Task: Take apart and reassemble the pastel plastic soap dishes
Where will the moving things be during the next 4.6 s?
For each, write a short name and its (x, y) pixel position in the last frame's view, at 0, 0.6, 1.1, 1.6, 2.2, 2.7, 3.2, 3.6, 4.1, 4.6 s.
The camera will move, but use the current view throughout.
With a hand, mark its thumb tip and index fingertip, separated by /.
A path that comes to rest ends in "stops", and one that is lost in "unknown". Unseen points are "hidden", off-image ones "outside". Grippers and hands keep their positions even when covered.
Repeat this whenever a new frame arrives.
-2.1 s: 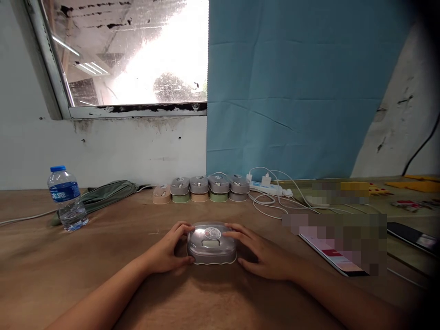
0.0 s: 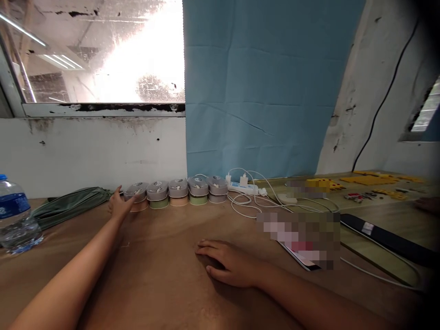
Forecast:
clear soap dish lid with round sticker: (136, 189) (132, 190) (132, 190) (132, 190) (132, 190) (135, 189) (120, 204) (161, 230) (166, 240) (146, 235)
gray slotted soap dish shell: (137, 194) (132, 196) (132, 196) (132, 196) (132, 196) (136, 193) (123, 209) (165, 238) (171, 252) (170, 252)
left hand: (133, 194)/(118, 191) (164, 245)/(163, 251) (163, 234)/(162, 237) (159, 233)/(157, 236) (159, 233)/(157, 237) (141, 198)/(128, 186) (128, 217)/(113, 207) (158, 257)/(155, 227) (166, 261)/(163, 238) unknown
right hand: (210, 272)/(194, 253) (179, 243)/(182, 245) (173, 235)/(178, 234) (174, 234)/(178, 236) (174, 234)/(178, 237) (175, 235)/(178, 236) (181, 238)/(183, 239) (198, 251)/(199, 252) (202, 256)/(190, 249) (199, 259)/(183, 252)

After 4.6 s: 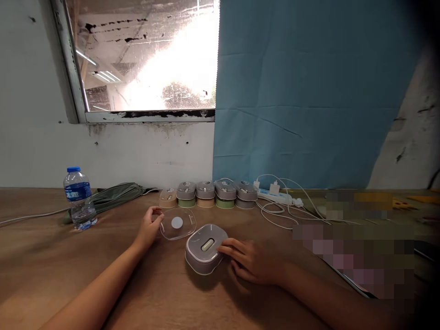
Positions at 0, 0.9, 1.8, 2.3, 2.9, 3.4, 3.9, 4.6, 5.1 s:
clear soap dish lid with round sticker: (185, 229) (157, 220) (128, 220) stops
gray slotted soap dish shell: (206, 248) (208, 249) (207, 249) (207, 242) (197, 231) (139, 185) (145, 191) (151, 197) (149, 198)

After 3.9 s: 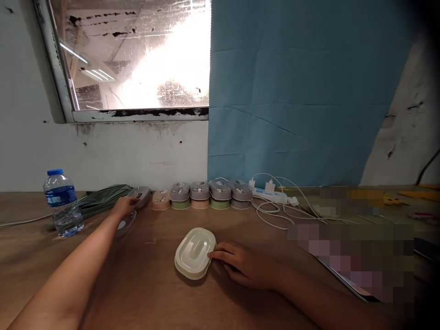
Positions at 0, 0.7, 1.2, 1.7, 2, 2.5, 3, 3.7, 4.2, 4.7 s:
gray slotted soap dish shell: (134, 194) (142, 200) stops
cream soap dish tray: (195, 253) (195, 253) (195, 253) (195, 253) (195, 253) (195, 253) (204, 261) (203, 281) (161, 243) (159, 208)
clear soap dish lid with round sticker: (161, 196) (161, 196) (161, 196) (161, 196) (161, 196) (161, 197) (167, 226) (200, 224) stops
peach slotted soap dish shell: (161, 203) (161, 203) (161, 203) (161, 203) (161, 203) (164, 204) (168, 235) (200, 233) stops
right hand: (229, 268)/(208, 258) (229, 267)/(208, 257) (228, 268)/(208, 258) (229, 267)/(208, 258) (228, 268)/(208, 258) (229, 268)/(208, 257) (227, 269)/(213, 266) (229, 318)/(213, 302) (225, 281)/(220, 284) (225, 282)/(224, 285)

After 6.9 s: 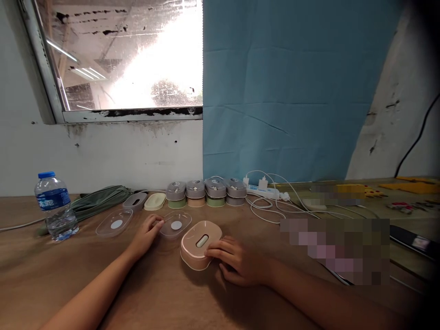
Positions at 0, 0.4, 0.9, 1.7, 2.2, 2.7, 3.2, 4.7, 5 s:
clear soap dish lid with round sticker: (175, 225) (175, 223) (129, 203) (115, 221) (122, 221) stops
peach slotted soap dish shell: (201, 245) (201, 245) (201, 244) (201, 245) (199, 244) (196, 238) (140, 190) (138, 197) (138, 197)
cream soap dish tray: (202, 241) (202, 241) (202, 241) (202, 241) (199, 240) (199, 258) (199, 254) stops
left hand: (163, 221)/(166, 223) (174, 239)/(178, 238) (130, 224)/(134, 220) (117, 233)/(115, 235) (168, 256)/(173, 236) (197, 252)/(200, 240) (142, 198)/(144, 193) (139, 201)/(138, 197) (139, 201)/(138, 197)
right hand: (223, 265)/(205, 255) (223, 265)/(204, 255) (223, 265)/(205, 256) (224, 265)/(205, 256) (224, 265)/(205, 255) (224, 264)/(209, 256) (221, 267)/(209, 267) stops

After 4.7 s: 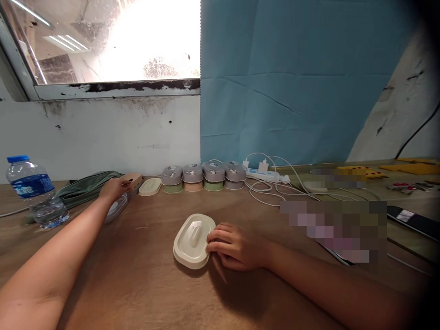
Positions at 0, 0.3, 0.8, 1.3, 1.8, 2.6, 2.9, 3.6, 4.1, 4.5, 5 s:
cream soap dish tray: (195, 240) (194, 240) (194, 240) (194, 241) (194, 240) (185, 228) (145, 179) (153, 183) (148, 183) stops
clear soap dish lid with round sticker: (172, 171) (172, 171) (172, 171) (172, 171) (172, 171) (172, 171) (172, 171) (172, 171) (173, 172) (151, 168) (174, 202)
gray slotted soap dish shell: (172, 178) (172, 178) (172, 178) (172, 178) (172, 178) (172, 178) (172, 178) (172, 178) (174, 177) (154, 172) (177, 209)
left hand: (132, 187)/(131, 183) (132, 187)/(131, 183) (132, 187)/(130, 183) (132, 187)/(132, 185) (131, 189)/(131, 184) (179, 247)/(181, 251) (145, 190)/(146, 191) (150, 189)/(152, 188) (178, 179)/(171, 168) (152, 173)/(145, 167) (171, 212)/(167, 199)
right hand: (219, 252)/(207, 253) (218, 253)/(207, 252) (218, 252)/(207, 252) (218, 252)/(207, 252) (218, 252)/(207, 252) (219, 249)/(201, 236) (220, 245)/(208, 238) (219, 246)/(209, 239) (219, 246)/(208, 239) (219, 245)/(208, 239) (220, 245)/(202, 224)

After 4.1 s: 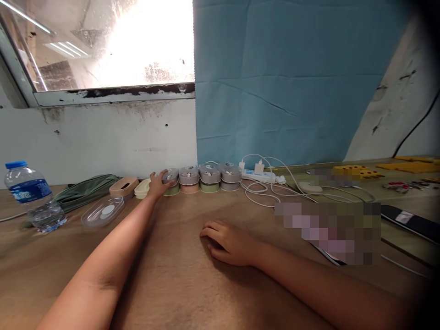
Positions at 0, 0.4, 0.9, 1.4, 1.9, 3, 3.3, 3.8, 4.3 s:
clear soap dish lid with round sticker: (170, 174) (148, 172) (169, 205) (183, 218) (186, 227) (165, 214) (166, 217) (106, 200) (103, 209)
gray slotted soap dish shell: (170, 180) (151, 175) (172, 211) (183, 233) (185, 242) stops
left hand: (175, 181)/(167, 171) (148, 176)/(141, 170) (164, 214)/(162, 202) (176, 242)/(177, 218) (170, 257)/(177, 228) (148, 211)/(149, 211) (157, 231)/(161, 229) (107, 203)/(110, 198) (101, 216)/(106, 213)
right hand: (212, 248)/(202, 240) (212, 247)/(201, 241) (213, 247)/(195, 226) (213, 246)/(194, 233) (212, 247)/(197, 243) (211, 248)/(197, 246) stops

